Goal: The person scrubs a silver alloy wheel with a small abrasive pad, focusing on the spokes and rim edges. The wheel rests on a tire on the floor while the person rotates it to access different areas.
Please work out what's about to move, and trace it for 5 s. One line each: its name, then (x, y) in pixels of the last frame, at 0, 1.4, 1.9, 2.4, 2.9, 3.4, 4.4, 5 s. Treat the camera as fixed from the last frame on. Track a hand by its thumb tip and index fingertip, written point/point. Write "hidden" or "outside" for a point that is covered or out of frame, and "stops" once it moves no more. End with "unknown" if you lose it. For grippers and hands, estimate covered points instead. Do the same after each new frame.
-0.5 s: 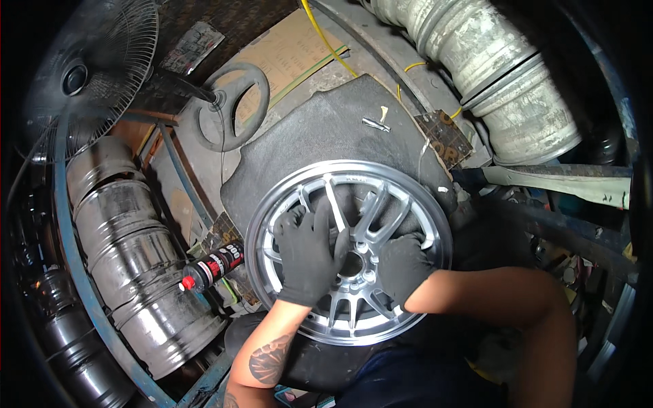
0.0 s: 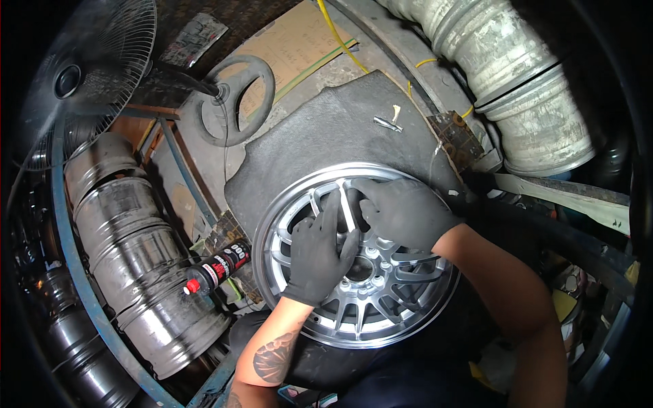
left hand: (357, 235)/(334, 192) (349, 209)/(342, 185) (353, 211)/(342, 185) (352, 204)/(342, 180) (352, 203)/(340, 181) (344, 208)/(331, 197) (354, 220)/(338, 213) (355, 220)/(341, 213)
right hand: (365, 211)/(358, 188) (379, 198)/(383, 194) (379, 199)/(387, 195) (372, 203)/(379, 202) (372, 205)/(378, 203) (361, 179)/(364, 170) (351, 176)/(365, 163) (346, 177)/(367, 163)

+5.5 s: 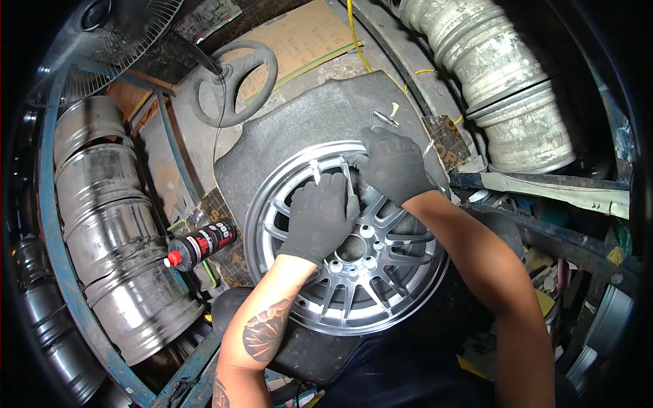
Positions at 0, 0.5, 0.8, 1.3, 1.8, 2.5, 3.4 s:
left hand: (354, 197)/(338, 190) (355, 200)/(339, 191) (356, 207)/(339, 194) (355, 208)/(339, 181) (352, 186)/(343, 161) (356, 216)/(342, 176) (315, 188)/(307, 170)
right hand: (348, 157)/(367, 146) (352, 159)/(371, 147) (356, 158)/(370, 146) (352, 159)/(367, 146) (372, 155)/(368, 143) (372, 174)/(353, 157) (350, 176)/(334, 158)

